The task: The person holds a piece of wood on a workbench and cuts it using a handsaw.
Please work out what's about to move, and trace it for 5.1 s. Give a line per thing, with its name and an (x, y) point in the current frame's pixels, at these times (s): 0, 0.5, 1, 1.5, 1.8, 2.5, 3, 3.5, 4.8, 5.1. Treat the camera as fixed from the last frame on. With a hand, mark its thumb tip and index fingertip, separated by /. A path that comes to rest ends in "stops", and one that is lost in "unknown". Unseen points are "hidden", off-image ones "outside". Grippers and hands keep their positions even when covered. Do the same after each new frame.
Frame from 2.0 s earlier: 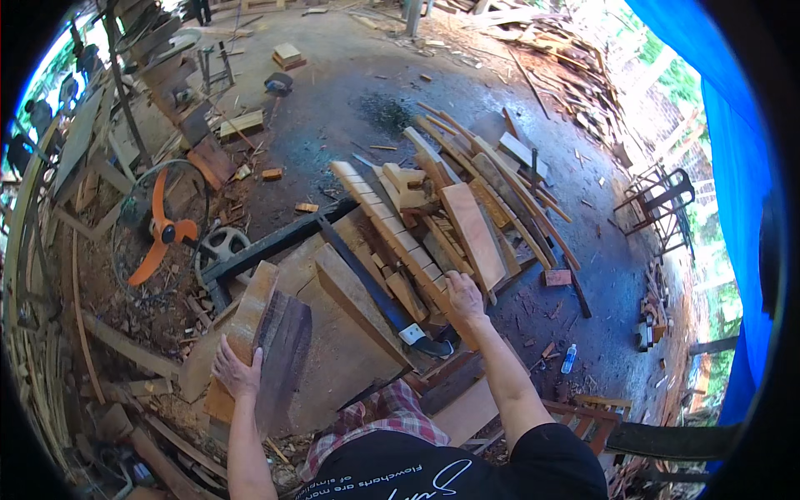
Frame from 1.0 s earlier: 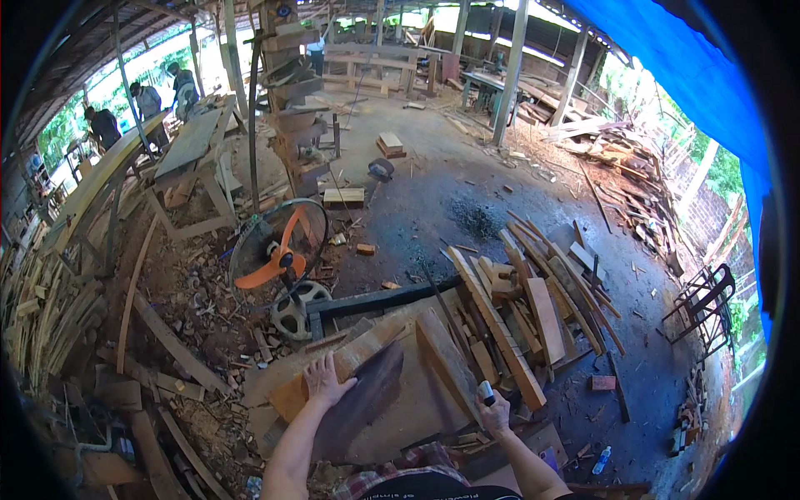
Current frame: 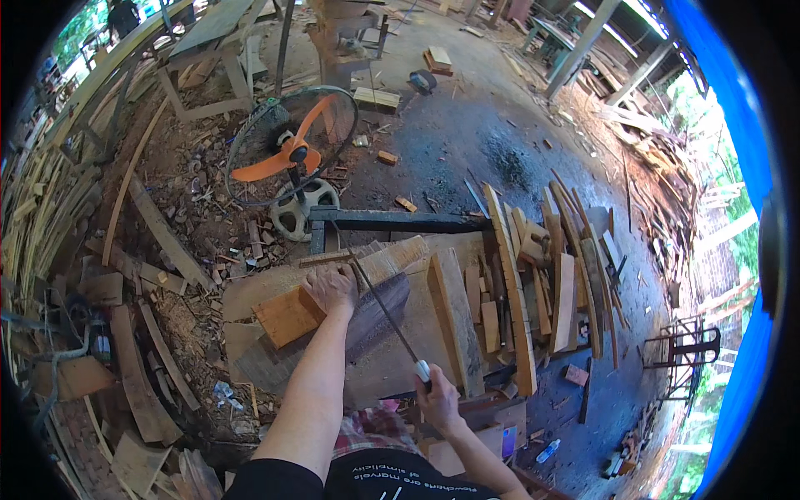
handsaw with black and white handle: (396, 329) (383, 307) (372, 290) (373, 292) (392, 319) (368, 283) (369, 289) (379, 300) (365, 287) (392, 315)
left hand: (344, 264)/(334, 271) (342, 262)/(334, 271) (340, 261)/(333, 270) (340, 258)/(333, 268) (343, 259)/(335, 270) (342, 264)/(335, 275) (339, 265)/(332, 275) (341, 264)/(334, 274) (336, 265)/(330, 277) (328, 253)/(323, 265)
right hand: (416, 379)/(425, 370) (406, 363)/(417, 360) (399, 344)/(406, 339) (404, 355)/(409, 342) (423, 387)/(430, 371) (397, 341)/(409, 340) (402, 346)/(414, 345) (412, 358)/(422, 356) (404, 344)/(407, 344) (441, 379)/(442, 380)

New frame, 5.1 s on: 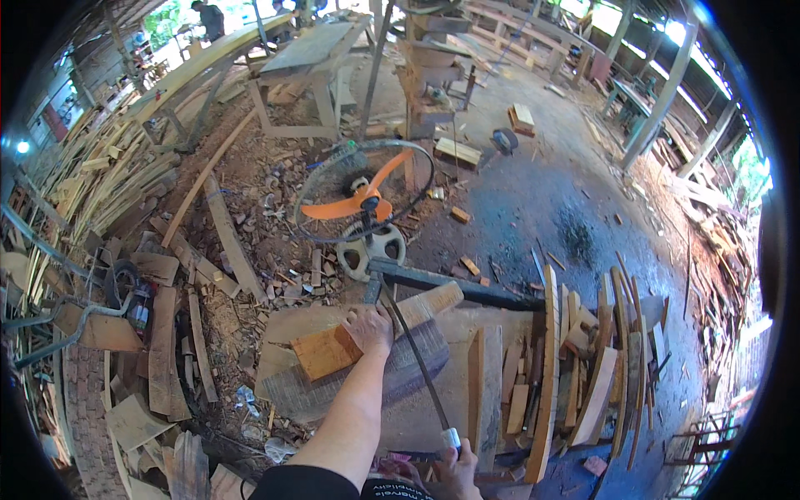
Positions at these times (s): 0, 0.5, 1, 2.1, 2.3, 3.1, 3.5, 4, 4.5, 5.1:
handsaw with black and white handle: (426, 377) (429, 368) (415, 357) (434, 382) (415, 348) (419, 355) (426, 367) (421, 361) (424, 351) (428, 386)
orange-brown wood piece with saw cuts: (379, 327) (377, 326) (381, 338) (387, 341) (387, 341) (385, 343) (387, 343) (383, 343) (387, 338) (384, 333)
left hand: (380, 305)/(373, 314) (375, 306)/(370, 314) (380, 316)/(375, 324) (387, 318)/(381, 326) (388, 319)/(382, 327) (386, 319)/(381, 326) (389, 320)/(385, 328) (387, 320)/(383, 326) (386, 316)/(382, 324) outside/(639, 213)
right hand: (453, 449)/(454, 449) (457, 443)/(460, 431) (439, 414)/(445, 420) (463, 442)/(462, 430) (437, 397)/(442, 400) (450, 408)/(448, 429) (451, 432)/(455, 430) (456, 419)/(454, 436) (468, 419)/(459, 438) (444, 420)/(441, 433)

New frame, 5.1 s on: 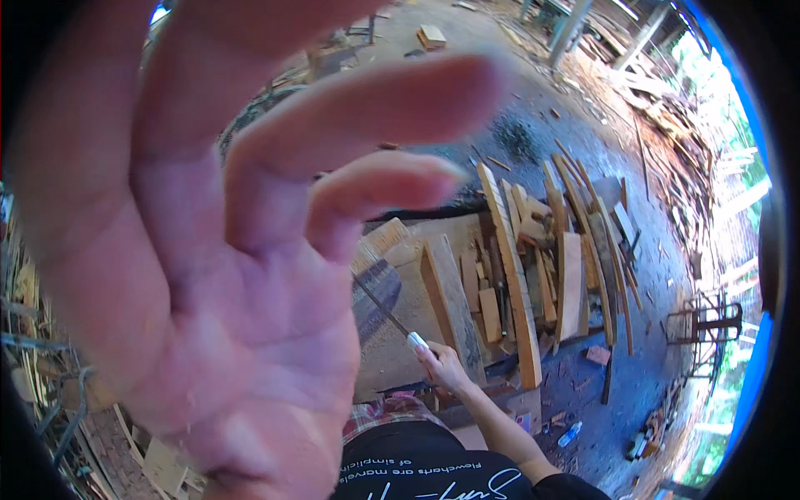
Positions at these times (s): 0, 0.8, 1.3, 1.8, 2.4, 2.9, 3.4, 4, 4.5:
handsaw with black and white handle: (391, 317) (370, 323) (374, 308) (380, 309) (371, 294) (372, 319) (380, 330) (353, 292) (360, 310)
orange-brown wood piece with saw cuts: (379, 241) (379, 241) (379, 241) (379, 241) (379, 241) (283, 328) (264, 308) (248, 292) (250, 297)
right hand: (418, 347)/(422, 361) (377, 361)/(381, 363) (389, 358)/(391, 353) (403, 357)/(405, 362) (411, 354)/(416, 350) (413, 381)/(417, 370) (421, 391)/(424, 374) (400, 349)/(404, 343) (399, 368)/(402, 356)

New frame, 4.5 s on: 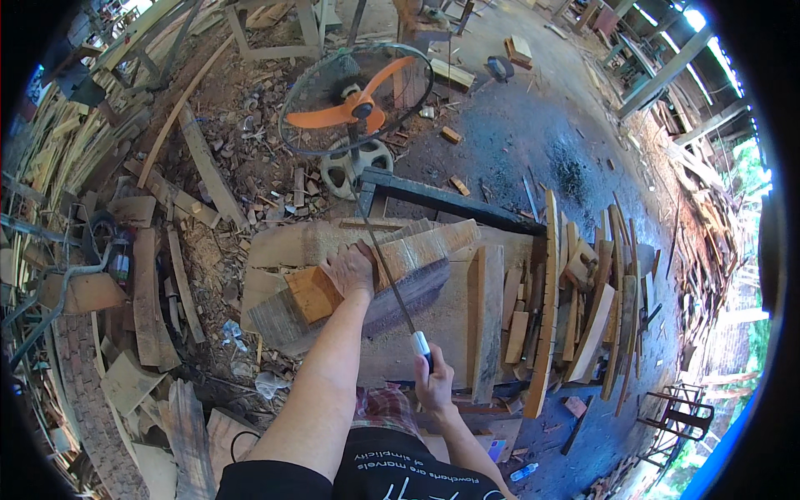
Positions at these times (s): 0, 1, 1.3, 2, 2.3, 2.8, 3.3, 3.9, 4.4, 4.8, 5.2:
handsaw with black and white handle: (398, 294) (406, 317) (396, 296) (415, 333) (401, 309) (397, 304) (396, 302) (411, 326) (414, 332) (407, 319) (402, 302)
right hand: (421, 364)/(425, 353) (427, 381)/(432, 377) (412, 358)/(419, 356) (448, 406)/(446, 399) (425, 365)/(427, 368) (425, 361)/(425, 367) (433, 371)/(425, 377) (447, 402)/(435, 400) (443, 405)/(435, 403) (441, 401)/(436, 391) (435, 381)/(428, 383)

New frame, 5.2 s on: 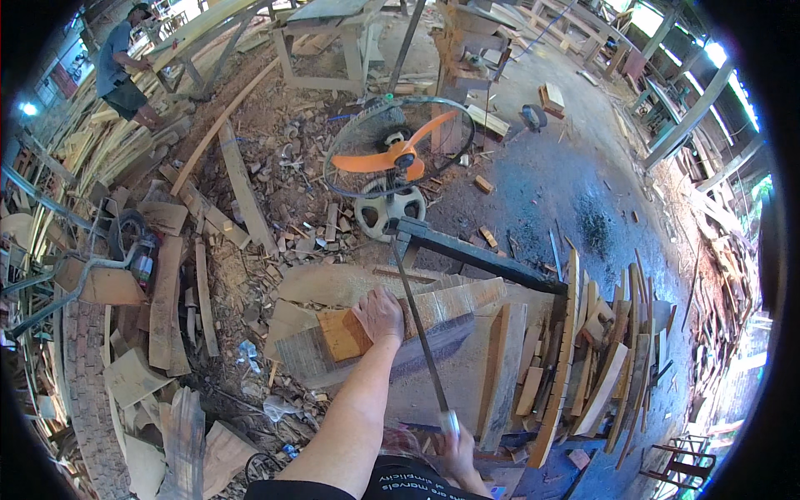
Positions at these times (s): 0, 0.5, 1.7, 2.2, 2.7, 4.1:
handsaw with black and white handle: (426, 347) (428, 357) (431, 334) (420, 319) stops
right hand: (449, 425)/(441, 426) (451, 429)/(443, 435) (455, 406)/(448, 418) (441, 390)/(437, 395) (441, 394)/(441, 399) (448, 389)/(446, 400)

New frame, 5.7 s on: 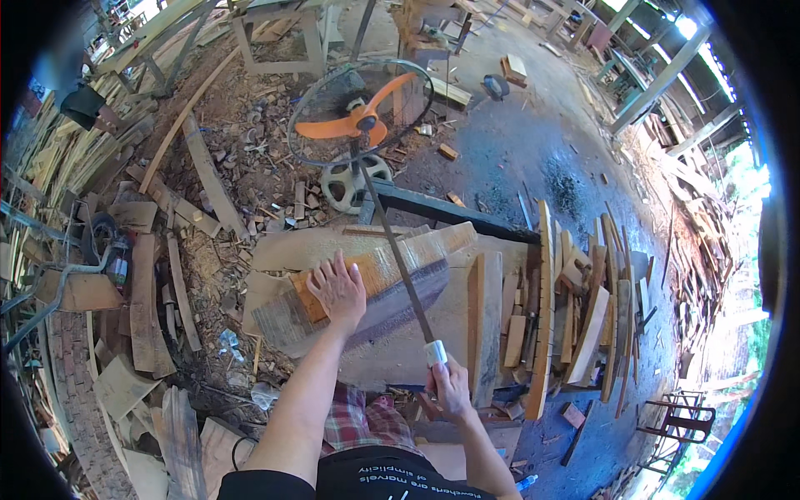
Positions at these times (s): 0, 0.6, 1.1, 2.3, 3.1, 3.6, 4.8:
handsaw with black and white handle: (409, 284) (405, 348) (405, 343) (385, 307) (410, 313) (418, 332) (409, 314)
left hand: (356, 268)/(340, 254) (339, 255)/(335, 257) (341, 255)/(340, 260) (355, 261)/(351, 263) (380, 258)/(368, 244) (374, 245)/(369, 246) (376, 242)/(369, 247)
right hand: (436, 361)/(432, 371) (429, 418)/(431, 415) (437, 417)/(435, 415) (411, 357)/(413, 363) (431, 379)/(427, 391) (434, 402)/(434, 405) (423, 377)/(424, 383)

